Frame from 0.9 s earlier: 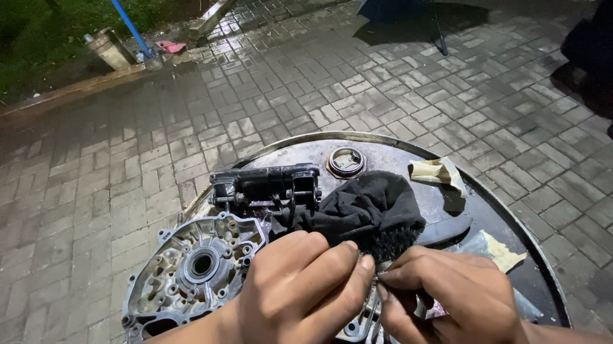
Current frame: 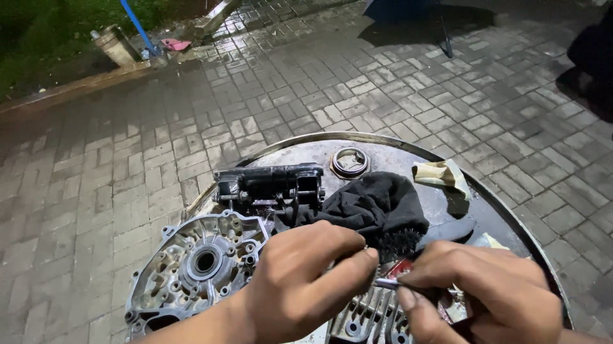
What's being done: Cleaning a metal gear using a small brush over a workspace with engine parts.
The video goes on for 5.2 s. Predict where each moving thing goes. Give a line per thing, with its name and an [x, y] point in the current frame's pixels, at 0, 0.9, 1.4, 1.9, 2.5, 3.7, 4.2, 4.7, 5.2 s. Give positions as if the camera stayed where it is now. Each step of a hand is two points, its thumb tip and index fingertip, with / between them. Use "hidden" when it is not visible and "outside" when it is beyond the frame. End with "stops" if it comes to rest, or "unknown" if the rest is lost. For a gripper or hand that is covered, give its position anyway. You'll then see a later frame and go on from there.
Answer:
toothed metal gear: hidden [356, 281] [355, 277] [353, 273] [353, 292] [368, 298] [365, 302] [368, 306] [365, 289]
small grey metal cleaning tool: [388, 283] [387, 283] [388, 279] [388, 281] [388, 295] [409, 306] [405, 309] [414, 309] [407, 305]
left hand: [369, 267]/[369, 257] [366, 285]/[370, 261] [370, 277]/[372, 268] [379, 268]/[370, 249] [386, 305]/[374, 278] [387, 328]/[394, 289] [382, 334]/[391, 287] [382, 340]/[385, 289] [384, 326]/[397, 277]
right hand: [398, 277]/[409, 280] [388, 286]/[400, 289] [388, 289]/[403, 291] [393, 282]/[396, 276] [381, 310]/[386, 285] [414, 320]/[395, 303] [407, 310]/[399, 312] [418, 306]/[407, 302] [420, 302]/[410, 287]

